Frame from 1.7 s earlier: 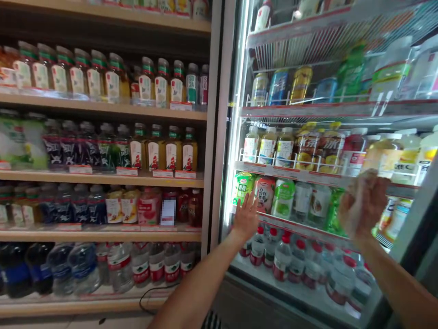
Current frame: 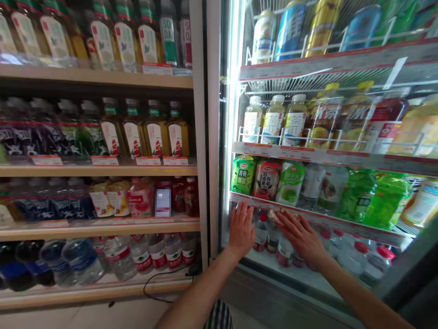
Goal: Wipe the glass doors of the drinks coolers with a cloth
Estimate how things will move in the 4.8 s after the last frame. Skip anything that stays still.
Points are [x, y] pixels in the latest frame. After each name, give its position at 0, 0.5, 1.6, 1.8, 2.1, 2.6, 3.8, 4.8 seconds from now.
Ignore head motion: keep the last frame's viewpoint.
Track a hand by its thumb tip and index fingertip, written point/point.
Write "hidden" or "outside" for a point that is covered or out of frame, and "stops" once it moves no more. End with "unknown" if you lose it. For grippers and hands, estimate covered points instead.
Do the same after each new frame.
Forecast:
small beige cloth: [274, 218] [238, 215] [332, 185] [311, 209] [367, 195] [424, 212] [361, 210] [309, 205]
left hand: [251, 225]/[253, 207] [223, 224]/[224, 208] [273, 229]/[278, 211] [286, 234]/[294, 216] [303, 237]/[314, 221] [316, 243]/[330, 230] [312, 224]/[328, 208] [288, 210]/[297, 193]
right hand: [291, 227]/[273, 218] [247, 220]/[234, 213] [327, 205]/[325, 187] [317, 228]/[308, 212] [358, 216]/[354, 199] [402, 232]/[412, 214] [361, 230]/[361, 212] [324, 222]/[311, 206]

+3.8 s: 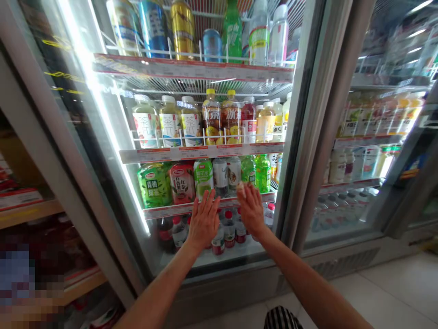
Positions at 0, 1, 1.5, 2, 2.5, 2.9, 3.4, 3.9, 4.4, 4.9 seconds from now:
small beige cloth: [242, 189] [209, 199] [206, 191] [205, 182] [199, 173] [224, 148] [189, 147] [147, 151] [93, 150] [70, 109]
left hand: [215, 214]/[221, 196] [193, 211]/[194, 193] unknown
right hand: [246, 203]/[239, 191] [223, 209]/[209, 199] [222, 201]/[207, 192] [218, 196]/[204, 187] [209, 191]/[197, 179] [225, 169]/[219, 151] [196, 170]/[184, 153] [163, 174]/[144, 159] [118, 169]/[93, 158] [100, 138]/[75, 124]

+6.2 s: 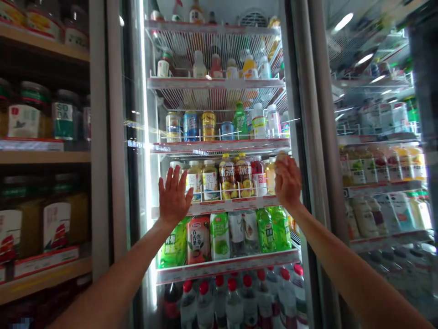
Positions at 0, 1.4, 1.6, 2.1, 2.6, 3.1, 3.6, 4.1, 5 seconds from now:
small beige cloth: [281, 160] [172, 147] [215, 150] [178, 145] [164, 144] [186, 156] [196, 164] [193, 165] [236, 167]
left hand: [192, 188]/[187, 170] [180, 150]/[171, 137] [228, 165]/[226, 155] [181, 157]/[168, 139] [171, 150]/[155, 138] [186, 168]/[182, 150] [195, 174]/[194, 157] [192, 175]/[193, 158] [228, 176]/[233, 161]
right hand: [279, 175]/[276, 161] [258, 166]/[260, 150] [255, 169]/[255, 154] stops

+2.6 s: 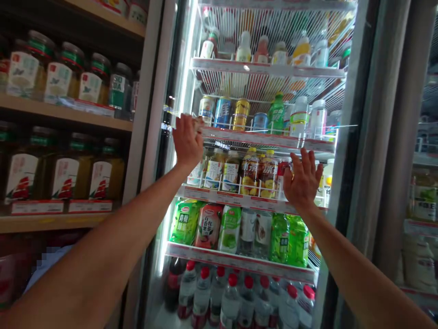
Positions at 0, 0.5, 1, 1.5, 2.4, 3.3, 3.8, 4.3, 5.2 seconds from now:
small beige cloth: [196, 123] [215, 140] [224, 149] [221, 150] [266, 161] [306, 151] [355, 166] [327, 187] [245, 182]
left hand: [202, 131]/[189, 117] [213, 152]/[213, 133] [221, 159]/[224, 142] [218, 160]/[222, 143] [255, 169]/[264, 155] [297, 162]/[313, 148] [348, 176]/[358, 168] [310, 198]/[330, 195] [236, 188]/[250, 178]
right hand: [287, 169]/[291, 152] [287, 170]/[291, 153] [287, 170]/[291, 153] [287, 170]/[292, 154] [288, 170]/[291, 154] [349, 185]/[356, 164] [392, 192]/[402, 170] [375, 190]/[381, 167] [295, 185]/[299, 168]

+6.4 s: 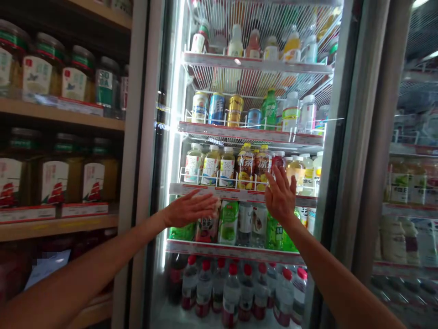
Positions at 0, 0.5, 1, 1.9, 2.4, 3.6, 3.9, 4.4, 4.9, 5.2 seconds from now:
small beige cloth: [214, 207] [230, 204] [252, 196] [282, 207] [319, 205] [274, 190] [253, 226] [225, 222] [209, 223] [188, 167]
left hand: [202, 212]/[214, 211] [220, 206]/[232, 205] [241, 202]/[254, 199] [270, 209]/[284, 208] [303, 211]/[319, 210] [262, 197]/[277, 194] [238, 227]/[252, 229] [210, 228]/[222, 227] [199, 223]/[212, 225] [187, 179]/[192, 166]
right hand: [266, 188]/[265, 171] [269, 189]/[268, 172] [282, 191]/[285, 173] [315, 193]/[319, 175] [347, 200]/[354, 181] [319, 200]/[322, 181] [289, 194]/[290, 175] [272, 191]/[271, 175] stops

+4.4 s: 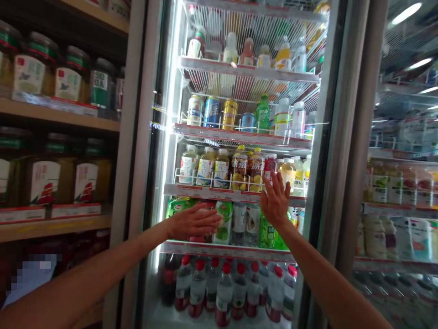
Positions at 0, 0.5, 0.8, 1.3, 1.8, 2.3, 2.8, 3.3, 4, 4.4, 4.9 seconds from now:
small beige cloth: [218, 222] [203, 223] [183, 168] [202, 164] [218, 166] [231, 165] [222, 166] [307, 176] [263, 190] [311, 202] [315, 212]
left hand: [204, 228]/[216, 227] [193, 223]/[206, 225] [183, 180]/[188, 168] [200, 176]/[205, 164] [213, 175]/[220, 164] [224, 172]/[232, 155] [215, 199]/[214, 174] [209, 196]/[205, 175] [207, 199]/[205, 181] [207, 200]/[205, 181] [205, 227]/[208, 211]

